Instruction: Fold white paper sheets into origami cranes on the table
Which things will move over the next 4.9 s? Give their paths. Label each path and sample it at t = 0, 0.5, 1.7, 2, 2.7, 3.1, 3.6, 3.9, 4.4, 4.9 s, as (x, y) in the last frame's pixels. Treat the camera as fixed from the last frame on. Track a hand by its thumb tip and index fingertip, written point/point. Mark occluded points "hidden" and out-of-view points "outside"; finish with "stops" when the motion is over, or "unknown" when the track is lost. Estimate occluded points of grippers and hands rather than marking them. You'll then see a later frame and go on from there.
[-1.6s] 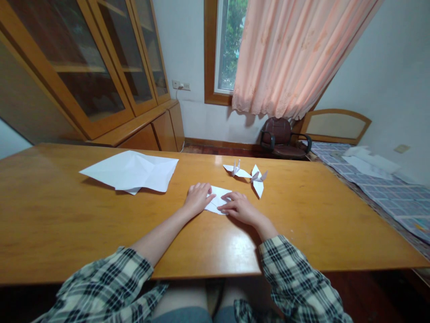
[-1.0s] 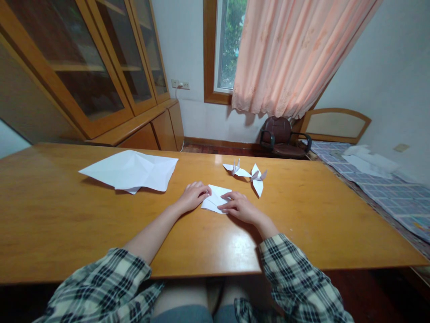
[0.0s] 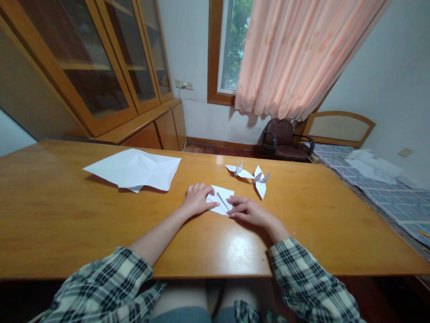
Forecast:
small folded white origami paper: (219, 200) (219, 200) (219, 199) (219, 199) (220, 199) (218, 199) (219, 194) (221, 193) (222, 191) (219, 200)
left hand: (219, 205)/(213, 196) (210, 196)/(213, 195) (208, 195)/(211, 192) (206, 194)/(211, 191) (218, 202)/(223, 194) (209, 195)/(218, 193) (205, 202)/(218, 195) (213, 195)/(216, 195) (217, 189)/(216, 182) (219, 196)/(221, 195)
right hand: (233, 216)/(228, 215) (234, 218)/(230, 218) (225, 213)/(223, 198) (225, 211)/(223, 198) (223, 203)/(222, 197) (226, 211)/(223, 203) (229, 205)/(226, 206) (233, 196)/(229, 198) (231, 192)/(231, 196) (228, 194)/(227, 201)

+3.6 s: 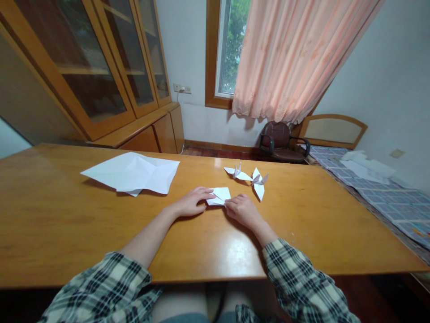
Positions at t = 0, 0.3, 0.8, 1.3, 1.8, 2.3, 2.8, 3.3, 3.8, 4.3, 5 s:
small folded white origami paper: (218, 196) (220, 195) (220, 194) (218, 203) (223, 205) (223, 206) (223, 205) (221, 203) stops
left hand: (204, 205)/(217, 198) (212, 198)/(215, 197) (215, 192)/(214, 184) (218, 199)/(219, 198) (219, 202)/(220, 186) (221, 219)/(222, 194) (216, 210)/(224, 204) (216, 208)/(224, 202) (212, 210)/(220, 206) stops
right hand: (227, 207)/(225, 208) (232, 199)/(228, 200) (230, 194)/(230, 198) (227, 197)/(226, 203) (231, 197)/(231, 195) (238, 198)/(230, 200) (235, 207)/(231, 206) (228, 213)/(226, 210) (228, 209)/(228, 210) (230, 208)/(231, 208) (225, 199)/(229, 200)

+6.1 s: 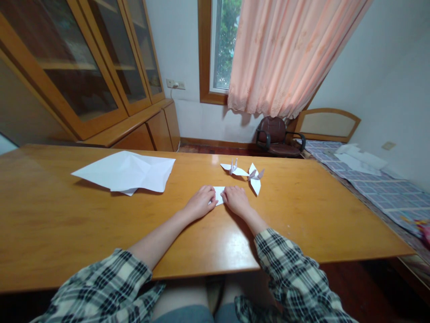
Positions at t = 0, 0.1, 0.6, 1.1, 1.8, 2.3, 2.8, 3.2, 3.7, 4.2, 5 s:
left hand: (217, 201)/(214, 204) (217, 201)/(214, 203) (214, 207)/(220, 200) (211, 212)/(206, 207) (208, 209)/(204, 208) (208, 213)/(204, 210) (218, 201)/(210, 205) (218, 202)/(210, 205) (218, 204)/(210, 205) (210, 207)/(217, 202) (213, 207)/(215, 201)

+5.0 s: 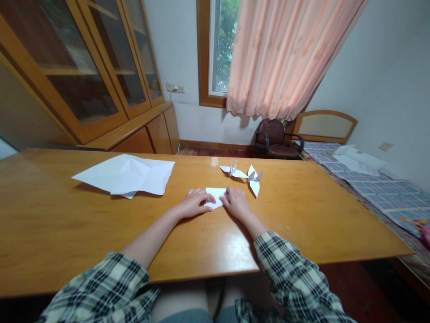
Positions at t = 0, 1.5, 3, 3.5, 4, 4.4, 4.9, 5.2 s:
left hand: (213, 209)/(214, 203) (215, 207)/(219, 200) (219, 194)/(215, 197) (219, 195)/(214, 196) (219, 195)/(214, 195) (219, 195)/(214, 194) (214, 194)/(215, 194) (212, 195)/(213, 193)
right hand: (221, 197)/(227, 196) (229, 199)/(225, 200) (228, 198)/(223, 196) (228, 199)/(227, 199) (221, 198)/(226, 198) (224, 199)/(227, 196) (231, 205)/(232, 202) (233, 206)/(232, 203)

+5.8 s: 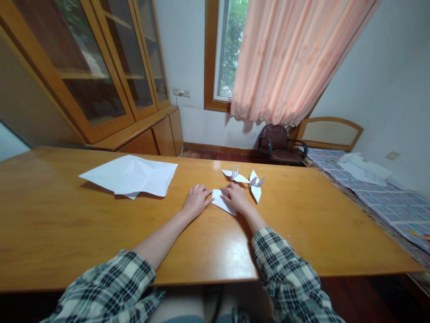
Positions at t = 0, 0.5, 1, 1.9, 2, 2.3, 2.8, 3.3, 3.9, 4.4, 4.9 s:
small folded white origami paper: (222, 201) (221, 206) (223, 211) (223, 211) (223, 211) (224, 207) (219, 204) (215, 203) (216, 210) stops
left hand: (213, 198)/(212, 192) (216, 202)/(216, 197) (217, 204)/(219, 204) (212, 211)/(219, 206) (214, 209)/(219, 207) (216, 203)/(219, 201) (219, 198)/(216, 187) (212, 195)/(218, 193) (204, 203)/(210, 203) (203, 211)/(206, 212) (209, 219)/(208, 213)
right hand: (222, 195)/(221, 190) (224, 199)/(226, 196) (233, 202)/(225, 203) (233, 206)/(226, 203) (232, 205)/(226, 202) (226, 199)/(226, 198) (222, 189)/(223, 186) (223, 200)/(219, 195) (232, 205)/(228, 207) (237, 205)/(230, 207) (233, 216)/(222, 214)

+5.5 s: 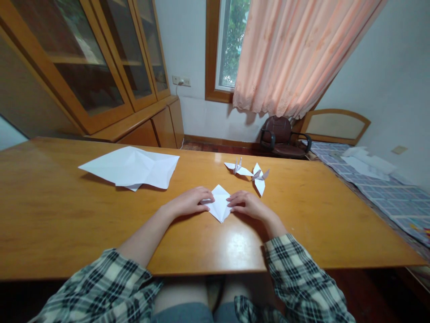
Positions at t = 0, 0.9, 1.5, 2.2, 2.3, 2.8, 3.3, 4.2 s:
left hand: (210, 209)/(215, 203) (209, 215)/(217, 201) (212, 212)/(217, 198) (214, 192)/(212, 196) (213, 190)/(212, 195) (213, 188)/(212, 194) (213, 186)/(211, 193) (211, 180)/(211, 195)
right hand: (231, 210)/(227, 207) (229, 208)/(224, 204) (229, 201)/(224, 200) (229, 188)/(229, 194) (229, 187)/(231, 196) (228, 187)/(229, 194) (224, 186)/(223, 187) (222, 175)/(221, 181)

